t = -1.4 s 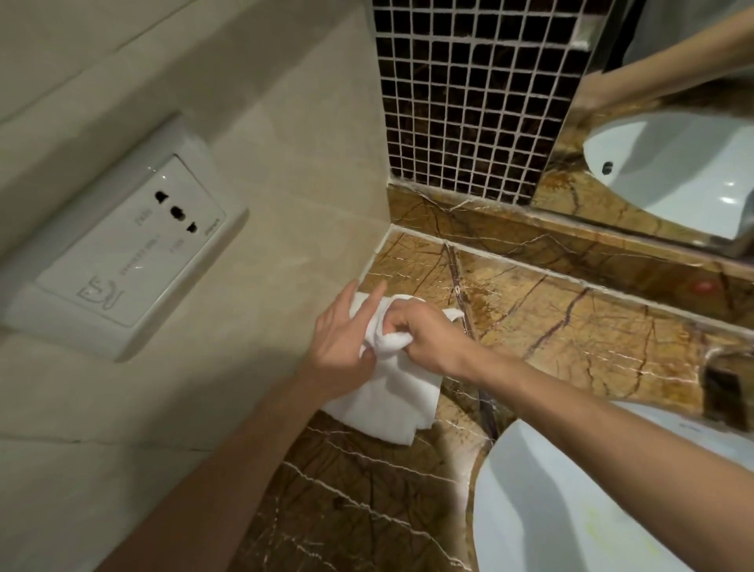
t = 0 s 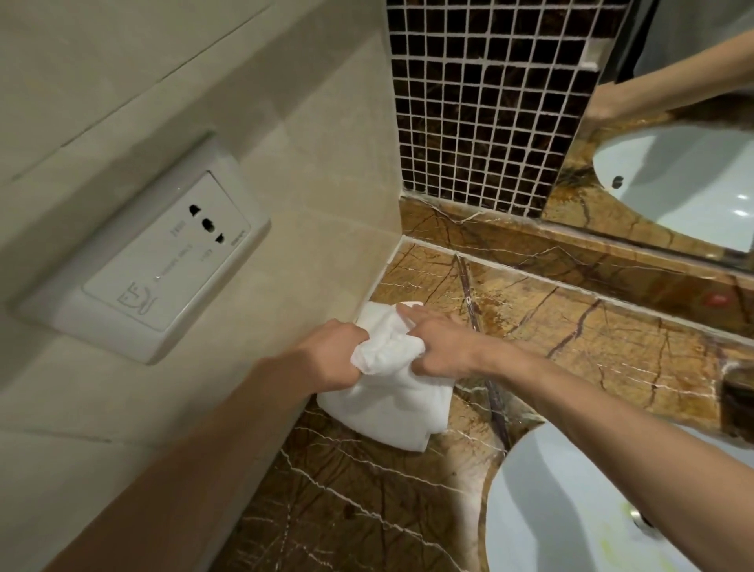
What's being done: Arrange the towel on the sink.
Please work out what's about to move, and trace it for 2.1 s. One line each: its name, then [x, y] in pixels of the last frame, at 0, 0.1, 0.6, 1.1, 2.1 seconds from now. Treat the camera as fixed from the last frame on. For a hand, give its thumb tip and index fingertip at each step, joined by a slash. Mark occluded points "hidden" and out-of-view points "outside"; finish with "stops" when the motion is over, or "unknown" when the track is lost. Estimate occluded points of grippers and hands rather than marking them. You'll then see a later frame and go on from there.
white towel: [389, 377] [388, 378] [392, 359] [383, 374] [378, 373]
left hand: [353, 361]/[352, 363] [347, 354]/[350, 356] [394, 361]/[380, 326] [412, 373]/[393, 336] [400, 393]/[381, 360]
right hand: [417, 367]/[398, 343] [413, 362]/[392, 335] [424, 326]/[427, 293] [421, 370]/[435, 334] [406, 386]/[415, 339]

